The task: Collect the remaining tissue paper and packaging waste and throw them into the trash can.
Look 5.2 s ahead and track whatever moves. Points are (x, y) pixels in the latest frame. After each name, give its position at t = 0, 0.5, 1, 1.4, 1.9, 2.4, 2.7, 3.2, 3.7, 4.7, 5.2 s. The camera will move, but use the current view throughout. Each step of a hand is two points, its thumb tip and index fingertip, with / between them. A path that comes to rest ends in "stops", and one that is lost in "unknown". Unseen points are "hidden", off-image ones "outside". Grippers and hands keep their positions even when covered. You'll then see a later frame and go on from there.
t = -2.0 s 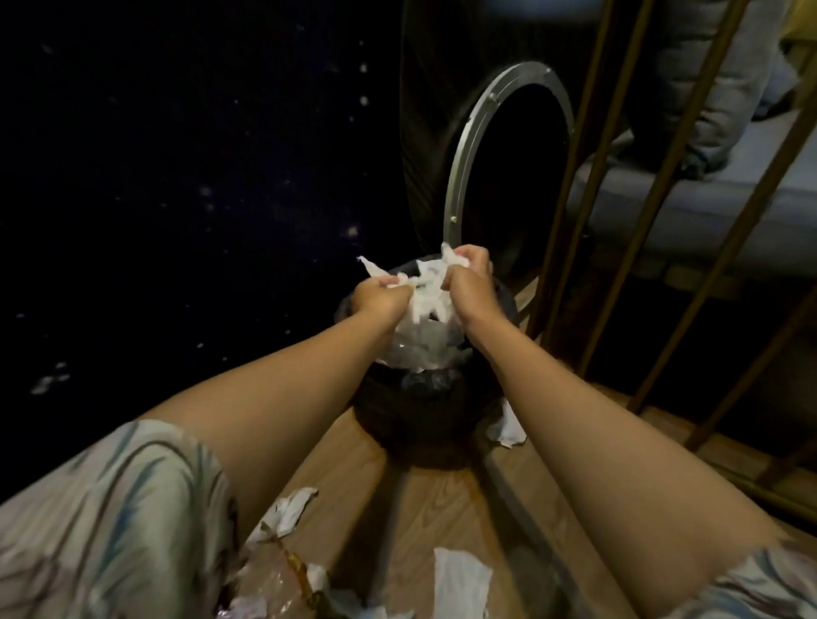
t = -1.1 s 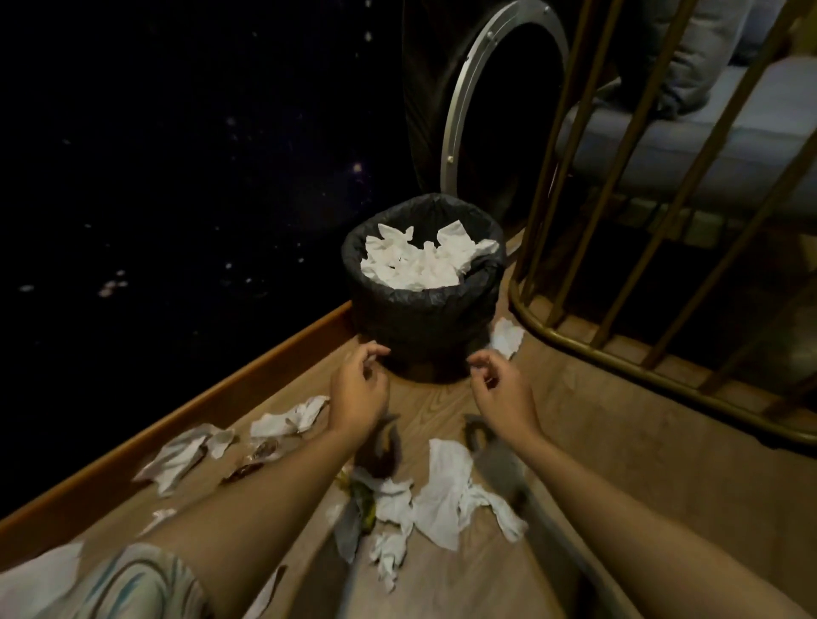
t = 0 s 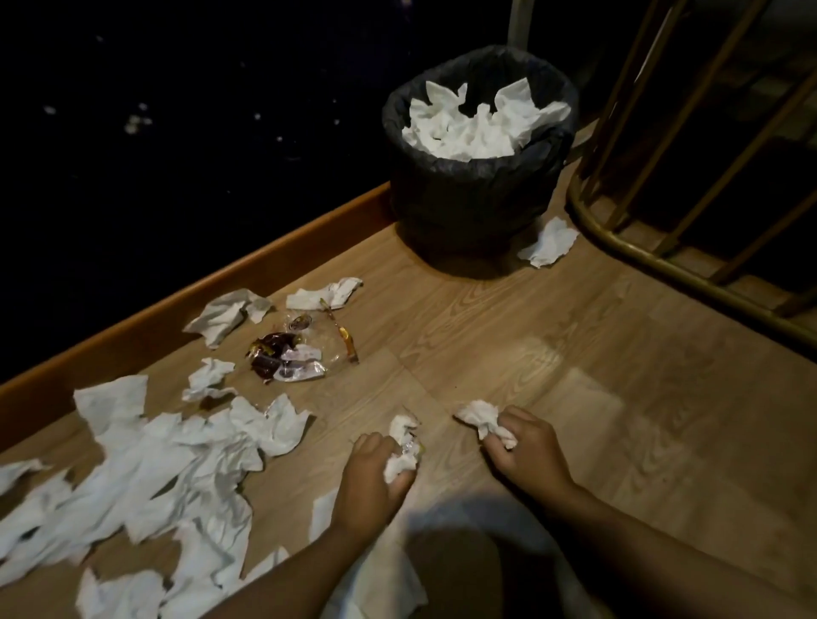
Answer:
crumpled white tissue: (402, 447) (299, 443) hidden hidden hidden hidden hidden hidden hidden hidden hidden
white tissue piece: (485, 420) (431, 447) (405, 483) (387, 509) (371, 469) (357, 432) (363, 373) (430, 345) (494, 100) hidden hidden
white tissue sheet: (377, 568) (377, 568) outside (344, 571) (243, 550) hidden hidden hidden hidden hidden hidden
large crumpled white tissue: (236, 466) (236, 466) (236, 466) (236, 466) (222, 480) (214, 480) (256, 395) (371, 215) (457, 63) (475, 104) (475, 104)
left hand: (419, 463)/(404, 462) (309, 445)/(294, 425) outside/(308, 573) (320, 580)/(291, 529) (219, 542)/(201, 546) (203, 514)/(159, 494) (240, 415)/(222, 387) (367, 221)/(358, 208) (461, 17)/(468, 41) (345, 187)/(360, 178) (5, 390)/(29, 372)
right hand: (488, 429)/(497, 434) (407, 419)/(411, 442) outside/(318, 558) (364, 502)/(367, 500) (281, 446)/(240, 411) (332, 447)/(333, 439) (314, 353)/(324, 345) (396, 308)/(403, 291) (516, 34)/(498, 51) (419, 178)/(405, 149) (38, 305)/(30, 290)

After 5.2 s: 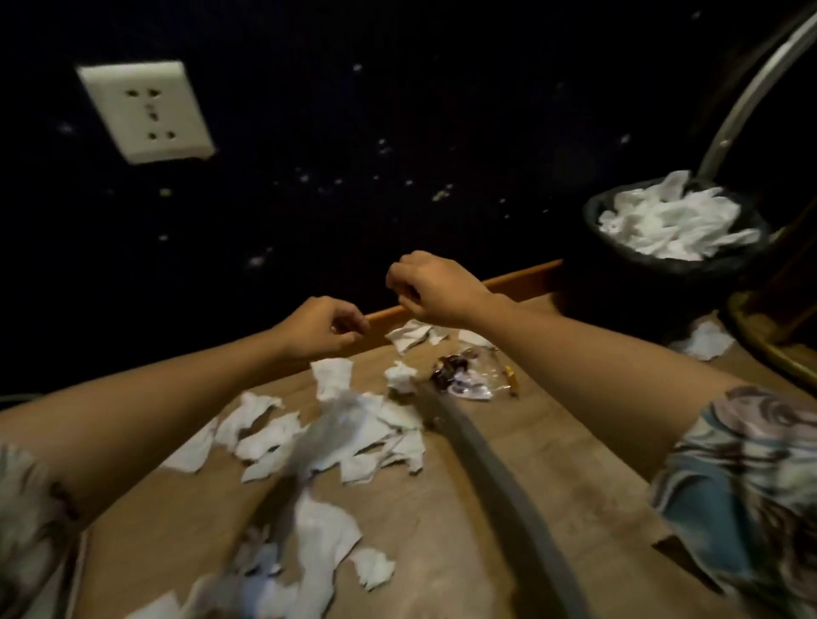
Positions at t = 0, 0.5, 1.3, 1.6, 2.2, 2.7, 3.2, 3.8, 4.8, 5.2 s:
flat white tissue: (156, 609) outside (207, 564) (209, 558) (260, 511) hidden hidden hidden hidden hidden
small tissue wad: (255, 556) (255, 556) (277, 544) (271, 541) (285, 510) hidden hidden hidden hidden hidden
torn white tissue: (236, 596) (236, 596) (292, 578) (292, 576) hidden hidden hidden hidden hidden hidden
long white tissue strip: (322, 549) (286, 587) (343, 538) (345, 534) (361, 514) (344, 480) (356, 469) (385, 463) (444, 214) (659, 167)
bunch of torn white tissues: (259, 428) (259, 428) (259, 428) (259, 428) (259, 428) (262, 428) (242, 480) (253, 474) (399, 262) (555, 216)
left hand: (357, 339)/(368, 333) (209, 539)/(188, 529) (287, 582)/(286, 549) (300, 592)/(269, 563) (263, 521)/(276, 489) (293, 460)/(270, 473) (248, 488)/(233, 464) (247, 483)/(232, 461) (393, 220)/(385, 210) (578, 175)/(567, 179)
right hand: (399, 293)/(393, 283) (264, 582)/(281, 493) (347, 542)/(353, 520) (334, 610)/(342, 534) (379, 532)/(370, 526) (329, 484)/(349, 493) (359, 475)/(357, 455) (392, 480)/(390, 457) (445, 183)/(442, 213) (640, 139)/(651, 168)

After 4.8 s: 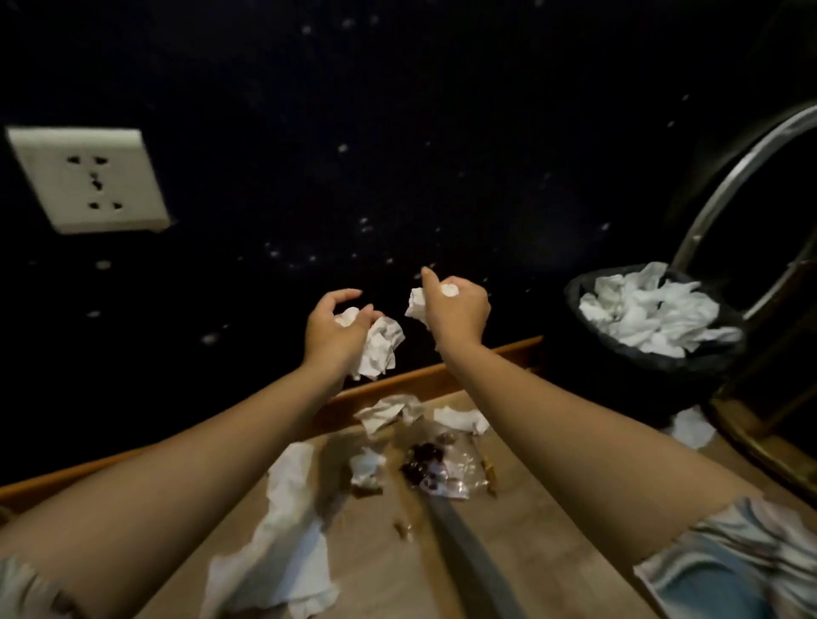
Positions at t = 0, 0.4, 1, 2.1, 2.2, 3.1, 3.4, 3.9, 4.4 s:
long white tissue strip: (428, 303) (646, 268) (667, 324) hidden hidden hidden hidden hidden hidden
bunch of torn white tissues: (375, 342) (553, 301) (642, 311) hidden hidden hidden hidden hidden hidden
wrinkled white tissue: (107, 522) (107, 522) (107, 522) (107, 522) (107, 522) (214, 523) (244, 497) (293, 403) (352, 375)
large white tissue sheet: (283, 542) (283, 542) (283, 542) (283, 542) (283, 542) (295, 549) (291, 523) (366, 368) (407, 355)
left hand: (371, 303)/(363, 291) (567, 268)/(556, 271) (655, 321)/(652, 324) (280, 401)/(289, 396) (227, 449)/(235, 440) (207, 527)/(208, 533) (257, 477)/(258, 504) (299, 403)/(300, 410) (372, 360)/(365, 390)
right hand: (430, 269)/(425, 299) (629, 237)/(641, 267) (675, 338)/(668, 303) (370, 391)/(348, 394) (331, 434)/(312, 431) (285, 591)/(283, 572) (277, 512)/(290, 518) (353, 371)/(350, 375) (399, 359)/(391, 367)

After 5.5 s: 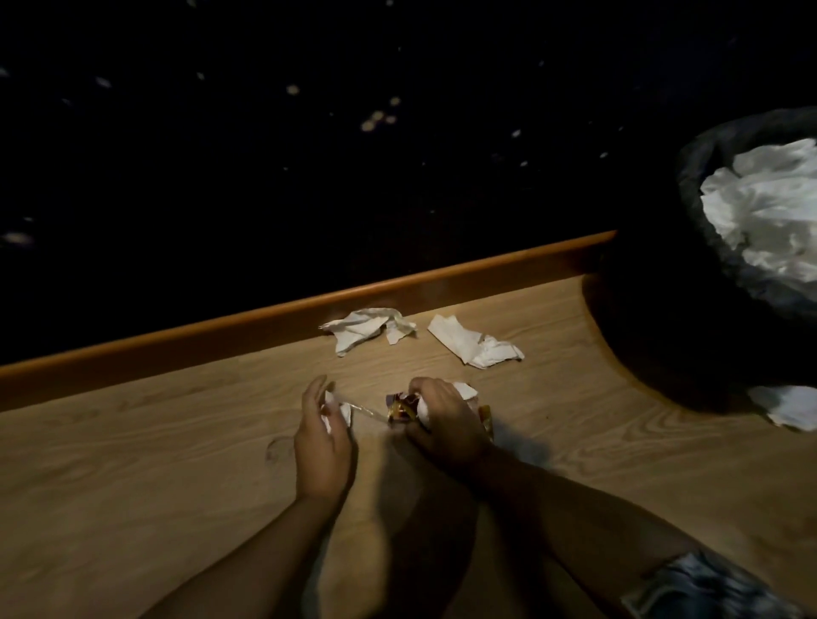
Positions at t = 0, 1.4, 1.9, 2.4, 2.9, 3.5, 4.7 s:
large white tissue sheet: (440, 400) (621, 344) outside hidden hidden hidden hidden
small tissue wad: (337, 411) (507, 321) (768, 142) hidden hidden hidden hidden
clear and brown plastic wrapper: (415, 408) (569, 330) outside (779, 239) (745, 227) stops
small white tissue piece: (785, 406) (785, 406) (785, 406) (785, 406) (785, 406) outside outside
left hand: (332, 398)/(332, 380) (523, 291)/(515, 325) outside (807, 230)/(813, 180) outside (729, 211)/(736, 188) (720, 219)/(665, 156)
right hand: (401, 419)/(407, 390) (578, 329)/(595, 334) outside (797, 251)/outside outside (773, 409)/(763, 404) outside

